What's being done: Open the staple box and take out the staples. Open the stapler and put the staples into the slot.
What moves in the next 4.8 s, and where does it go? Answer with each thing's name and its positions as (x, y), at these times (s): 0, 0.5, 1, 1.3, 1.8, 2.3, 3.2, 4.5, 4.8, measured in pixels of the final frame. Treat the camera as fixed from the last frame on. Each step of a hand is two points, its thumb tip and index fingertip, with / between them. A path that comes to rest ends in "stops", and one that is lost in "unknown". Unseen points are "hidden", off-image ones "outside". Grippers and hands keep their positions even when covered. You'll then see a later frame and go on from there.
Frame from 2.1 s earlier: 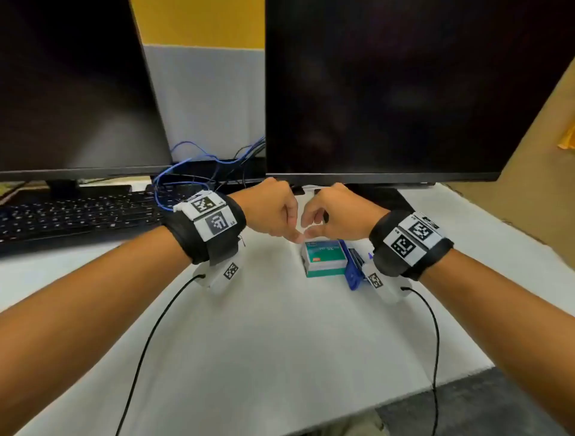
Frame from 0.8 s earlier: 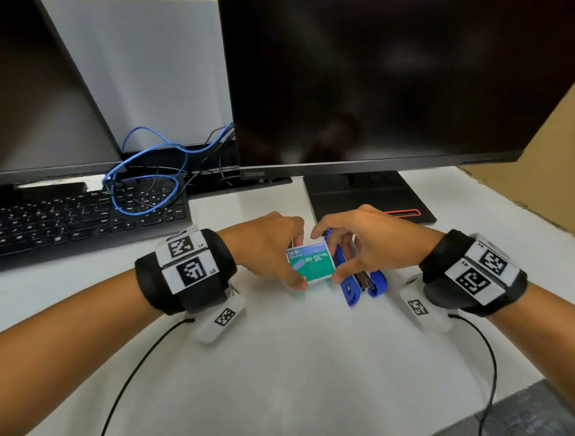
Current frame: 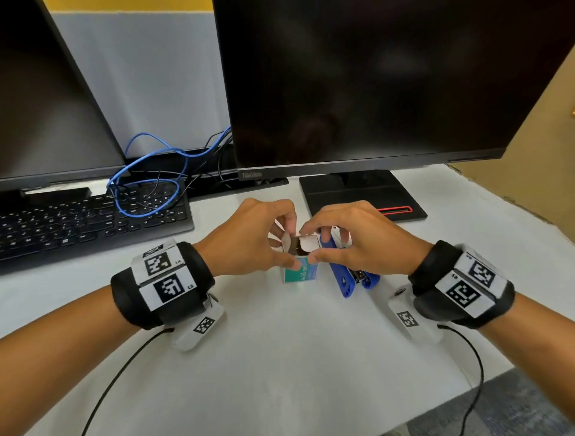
small green staple box: (301, 263) (297, 264) (296, 267) (294, 267) (291, 267) (294, 261) (302, 278) hidden (283, 249)
blue and white stapler: (352, 274) (352, 274) (352, 274) (352, 274) (352, 274) (352, 274) (352, 274) (342, 267) (329, 280)
silver strip of staples: hidden hidden hidden hidden hidden (295, 234) (351, 223) hidden hidden
left hand: (303, 264)/(293, 235) (299, 266)/(277, 258) (298, 272)/(279, 265) (297, 270)/(278, 262) (298, 269)/(277, 261) (298, 260)/(278, 239) (315, 260)/(322, 235) (323, 255)/(319, 226) (315, 270)/(312, 250)
right hand: (307, 257)/(298, 230) (302, 242)/(302, 244) (296, 256)/(292, 259) (296, 258)/(294, 260) (292, 257)/(293, 256) (299, 237)/(306, 233) (349, 239)/(333, 215) (325, 269)/(354, 261) (320, 296)/(324, 258)

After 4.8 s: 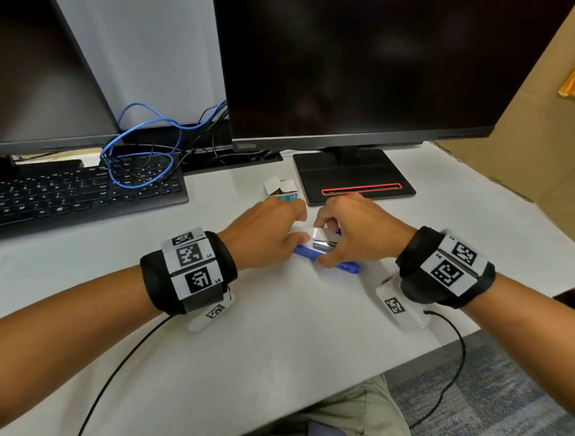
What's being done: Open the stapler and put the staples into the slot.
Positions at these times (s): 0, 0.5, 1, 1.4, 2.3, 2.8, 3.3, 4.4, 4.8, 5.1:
blue and white stapler: (320, 249) (308, 252) (308, 251) (299, 255) (289, 260) (297, 260) stops
silver strip of staples: hidden hidden hidden hidden hidden (337, 231) (314, 230) (308, 249) (307, 251) hidden
left hand: (306, 238)/(304, 220) (302, 268)/(287, 250) (306, 245)/(301, 234) (287, 242)/(314, 204) (218, 263)/(224, 252) (278, 260)/(295, 244) (277, 263)/(284, 244) (280, 260)/(300, 242) (276, 259)/(276, 248) (277, 261)/(271, 245)
right hand: (310, 262)/(315, 228) (315, 260)/(318, 239) (325, 264)/(332, 242) (320, 261)/(321, 250) (320, 261)/(322, 249) (323, 240)/(302, 216) (303, 245)/(294, 231) (301, 265)/(297, 245) (309, 260)/(297, 252) (320, 258)/(311, 251)

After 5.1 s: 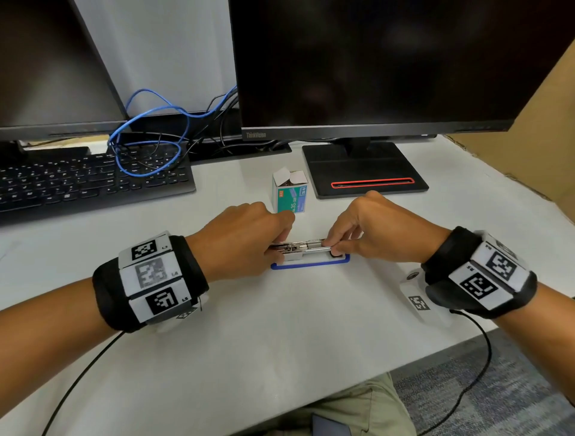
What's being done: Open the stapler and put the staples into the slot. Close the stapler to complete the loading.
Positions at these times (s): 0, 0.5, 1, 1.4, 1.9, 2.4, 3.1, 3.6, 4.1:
small green staple box: (289, 192) (289, 192) (289, 192) (289, 192) (289, 192) (289, 192) (289, 192) (289, 192) (278, 184)
blue and white stapler: (307, 253) (297, 254) (296, 253) (295, 251) (312, 243) (311, 247) (297, 236) (291, 233) (281, 221)
left hand: (285, 253)/(280, 237) (232, 266)/(228, 253) (255, 240)/(254, 215) (274, 237)/(273, 194) (308, 241)/(308, 218) (304, 250)/(305, 229) (292, 240)/(289, 221) (284, 237)/(280, 218) (276, 226)/(270, 211)
right hand: (329, 251)/(320, 244) (329, 254)/(321, 247) (329, 253)/(320, 246) (329, 252)/(320, 249) (330, 257)/(317, 209) (322, 253)/(316, 232) (304, 241)/(307, 227) (299, 199)/(304, 190) (295, 179)/(286, 168)

